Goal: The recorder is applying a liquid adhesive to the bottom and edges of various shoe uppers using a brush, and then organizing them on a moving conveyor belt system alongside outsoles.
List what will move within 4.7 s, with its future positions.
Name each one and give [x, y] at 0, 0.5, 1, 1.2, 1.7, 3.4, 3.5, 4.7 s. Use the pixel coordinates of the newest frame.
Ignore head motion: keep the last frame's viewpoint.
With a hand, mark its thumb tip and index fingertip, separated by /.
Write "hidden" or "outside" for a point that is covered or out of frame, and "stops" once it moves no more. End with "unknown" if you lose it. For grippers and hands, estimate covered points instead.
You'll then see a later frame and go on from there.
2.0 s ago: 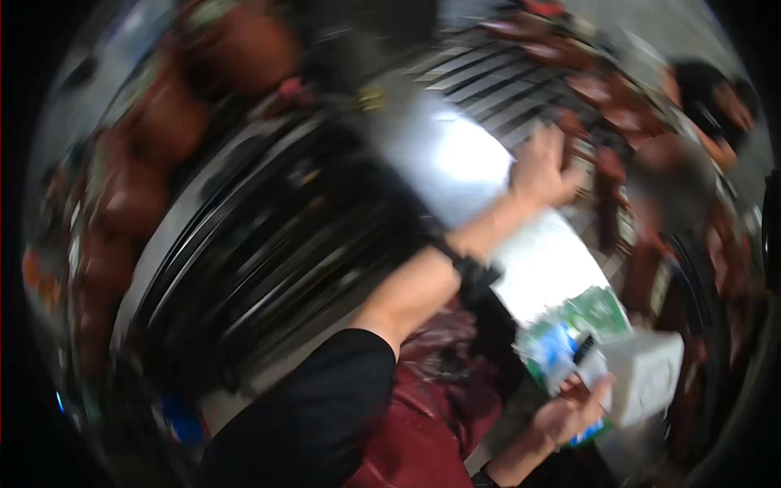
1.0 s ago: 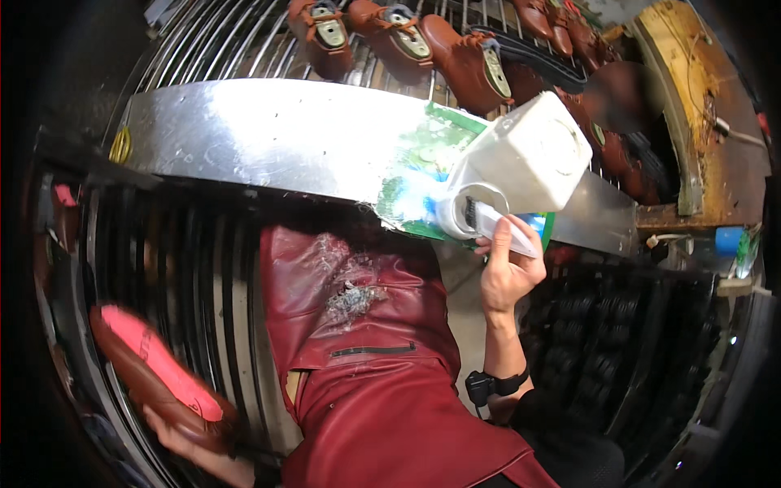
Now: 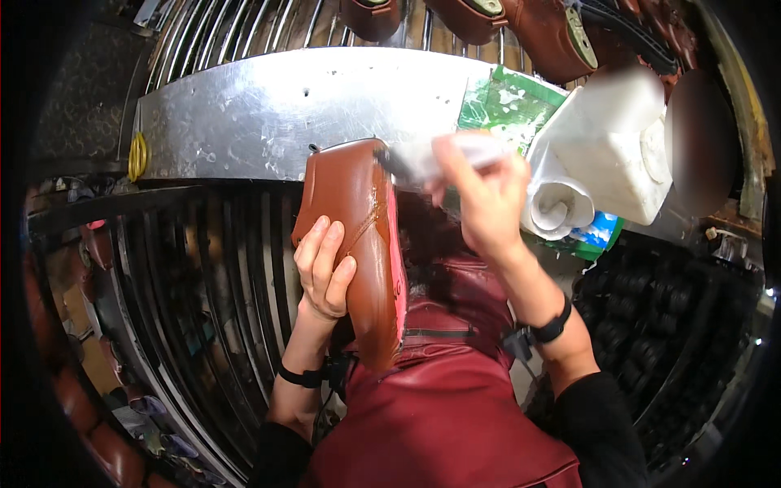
white-handled glue brush: [442, 157] [442, 364] [485, 338] [497, 377] [500, 173] [487, 395] [489, 398] [520, 140]
brown leather shoe upper with pink bottom: [356, 244] [360, 249] [374, 252] [384, 232] [345, 95] [380, 262] [378, 261] [304, 16]
left hand: [356, 261]/[348, 257] [361, 247]/[348, 235] [363, 232]/[355, 200] [359, 212]/[352, 161] [334, 170]/[322, 79] [325, 232]/[350, 218] [323, 230]/[350, 216] [240, 7]/[251, 5]
right hand: [438, 143]/[434, 148] [439, 377]/[442, 364] [488, 343]/[480, 325] [493, 391]/[492, 368] [489, 180]/[490, 159] [474, 399]/[483, 381] [476, 403]/[485, 385] [532, 136]/[505, 136]

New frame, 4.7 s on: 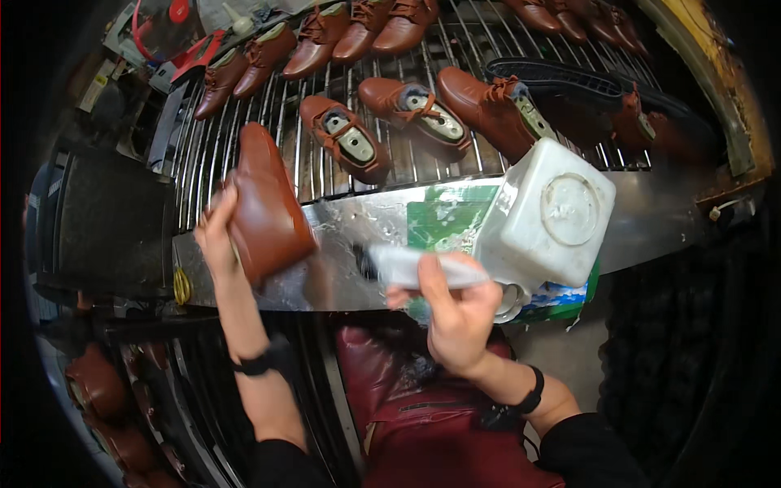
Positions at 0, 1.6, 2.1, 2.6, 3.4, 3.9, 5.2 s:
white-handled glue brush: [417, 267] hidden hidden hidden [501, 292] [532, 319] [402, 251]
brown leather shoe upper with pink bottom: [266, 207] hidden hidden hidden [308, 164] stops
brown leather shoe upper with pink bottom: hidden [482, 433] [481, 429] [562, 401] [308, 376] [319, 329] [356, 335]
left hand: [226, 192]/[234, 186] [494, 296]/[477, 293] [157, 348]/[146, 360] [290, 393]/[285, 385] [347, 428]/[330, 394] [337, 330]/[309, 307] [352, 348]/[347, 347]
right hand: [421, 265]/[407, 267] [479, 416]/[479, 412] [491, 429]/[492, 423] [546, 430]/[556, 408] [506, 313]/[553, 277] [519, 312]/[527, 305] [395, 254]/[397, 251]

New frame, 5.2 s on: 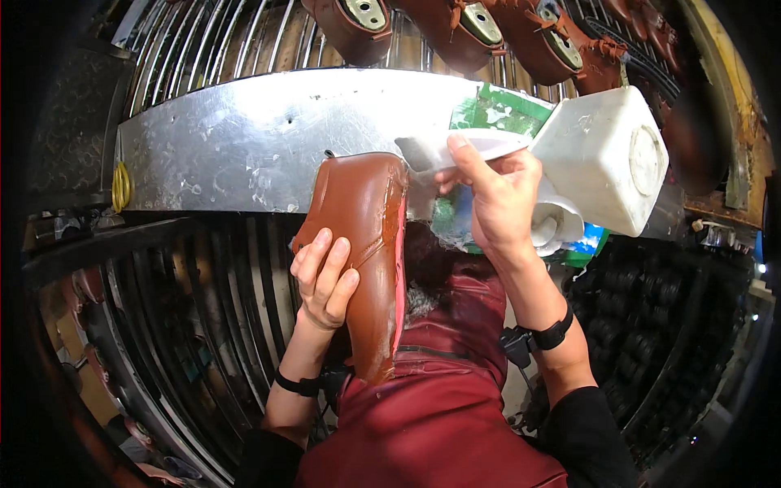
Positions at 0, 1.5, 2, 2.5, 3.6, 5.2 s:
white-handled glue brush: [461, 149] [560, 379] [579, 243] [560, 249] [503, 385] [528, 332]
brown leather shoe upper with pink bottom: [364, 254] [421, 242] [372, 105] [383, 261] [398, 282] [409, 301]
left hand: [353, 272]/[353, 271] [386, 208]/[391, 137] [368, 183]/[334, 95] [357, 327]/[336, 260] [340, 265]/[360, 236] [334, 297]/[366, 254]
right hand: [455, 149]/[450, 148] [538, 406]/[552, 374] [583, 240]/[577, 231] [565, 239]/[554, 239] [491, 395]/[495, 382] [559, 310]/[550, 310]

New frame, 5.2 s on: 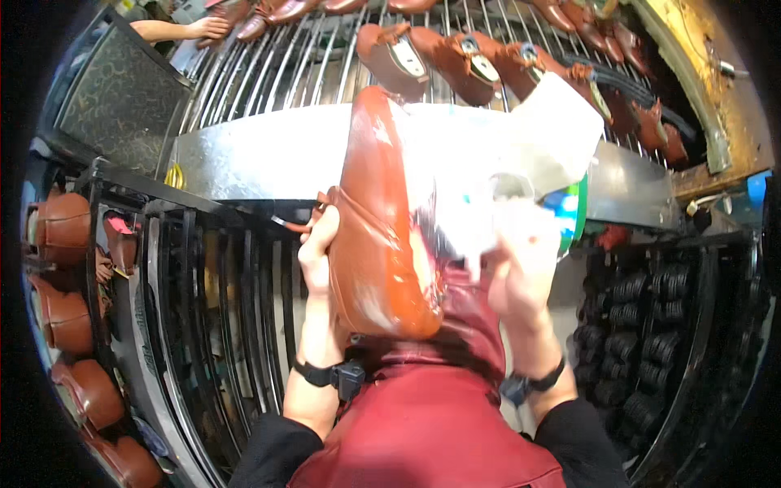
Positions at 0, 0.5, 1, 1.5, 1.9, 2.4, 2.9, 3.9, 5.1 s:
white-handled glue brush: [470, 232] [545, 223] [571, 238] [509, 241] [524, 277] [492, 211] [506, 175] hidden hidden
brown leather shoe upper with pink bottom: [378, 220] [340, 213] [339, 201] [379, 245] [379, 244] [341, 144] [332, 72] hidden hidden
left hand: [326, 211]/[351, 191] [297, 191]/[322, 167] [297, 195]/[317, 173] [320, 204]/[349, 196] [324, 209]/[350, 197] [305, 157]/[296, 127] [335, 57]/[310, 60] [637, 398]/[637, 388] [684, 374]/[669, 362]
right hand: [490, 207]/[484, 211] [573, 228]/[557, 219] [600, 250]/[575, 240] [540, 236]/[527, 222] [535, 299]/[524, 261] [499, 221]/[496, 204] [507, 195]/[529, 158] [561, 415]/[548, 413] [640, 414]/[626, 413]

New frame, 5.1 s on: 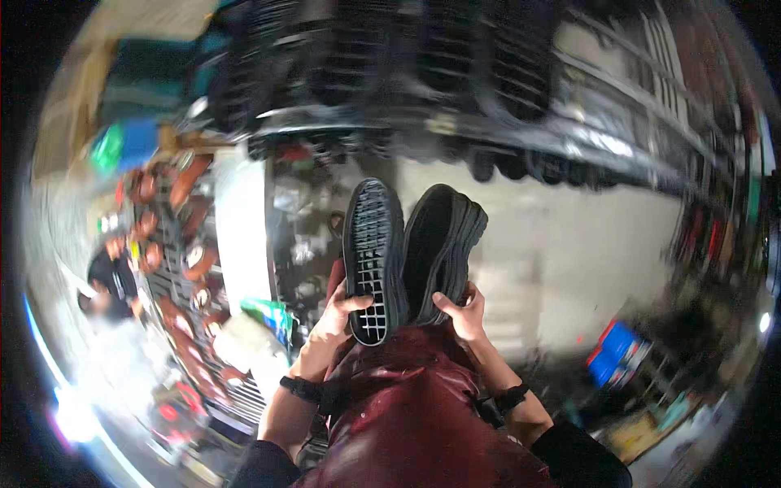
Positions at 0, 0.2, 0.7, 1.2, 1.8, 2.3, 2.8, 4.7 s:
black rubber outsole: [372, 260] [299, 278] [236, 289] [229, 284] [222, 291] [221, 314] [187, 280] [182, 238]
black rubber outsole: [433, 253] [360, 242] [253, 255] [238, 213] [176, 198] [151, 222] [176, 175] [171, 153]
black rubber outsole: hidden hidden hidden [221, 291] [209, 287] [209, 287] [209, 287] [209, 323]
black rubber outsole: [456, 254] [408, 256] [270, 260] [252, 217] [196, 248] [196, 248] [196, 248] [194, 300]
black rubber outsole: [470, 250] hidden hidden hidden hidden hidden hidden [203, 265]
left hand: [371, 303]/[377, 269] [325, 315]/[316, 280] [266, 311]/[245, 295] [262, 305]/[246, 312] [250, 318]/[245, 317] [242, 328]/[251, 326] [197, 287]/[207, 285] [209, 328]/[220, 331]
right hand: [435, 293]/[443, 281] [366, 295]/[381, 272] [244, 234]/[244, 219] [243, 245]/[255, 207] [193, 216]/[179, 191] [169, 228]/[148, 217] [182, 168]/[174, 158] [203, 308]/[184, 285]

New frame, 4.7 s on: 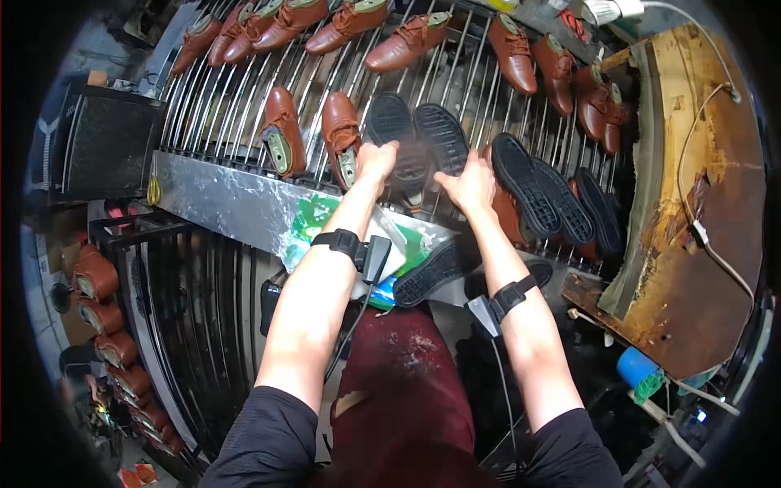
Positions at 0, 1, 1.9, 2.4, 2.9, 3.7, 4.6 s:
black rubber outsole: [393, 137] [410, 145] [410, 145] [410, 145] [410, 145] hidden hidden
black rubber outsole: [442, 139] [461, 155] [461, 155] [461, 155] [461, 155] hidden hidden
black rubber outsole: [433, 271] [441, 321] [295, 122] [282, 122] [289, 114] hidden hidden
black rubber outsole: [519, 278] [509, 318] [416, 269] [422, 312] [512, 407] [493, 475] [425, 481]
left hand: [389, 141]/[372, 147] [411, 340]/[396, 327] [284, 121]/[281, 121] [276, 116]/[280, 123] [254, 113]/[243, 107] [554, 450]/[570, 450] outside
right hand: [440, 178]/[478, 149] [502, 321]/[505, 318] [373, 317]/[427, 297] [399, 341]/[434, 329] [499, 428]/[466, 380] [461, 457]/[470, 458] [406, 464]/[404, 461]

